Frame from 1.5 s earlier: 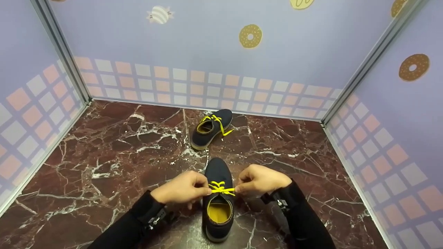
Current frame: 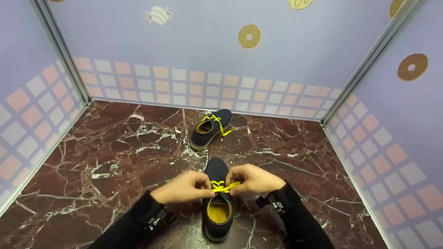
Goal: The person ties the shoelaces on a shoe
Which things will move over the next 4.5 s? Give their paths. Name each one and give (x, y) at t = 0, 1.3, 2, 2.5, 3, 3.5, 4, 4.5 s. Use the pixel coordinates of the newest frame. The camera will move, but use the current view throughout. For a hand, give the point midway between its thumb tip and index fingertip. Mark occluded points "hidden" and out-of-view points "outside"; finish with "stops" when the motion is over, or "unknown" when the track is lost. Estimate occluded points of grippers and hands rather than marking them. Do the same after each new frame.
dark navy shoe with yellow lining: (218, 201) (218, 201) (218, 201) (218, 200) (218, 199) (225, 190) (245, 168) (268, 158)
yellow shoelace: (221, 188) (222, 188) (221, 188) (221, 188) (221, 188) (229, 180) (251, 159) (276, 150)
left hand: (210, 192) (209, 189) (205, 194) (208, 203) (208, 204) (214, 191) (237, 168) (261, 157)
right hand: (227, 188) (229, 188) (232, 186) (227, 197) (228, 200) (233, 191) (253, 169) (276, 160)

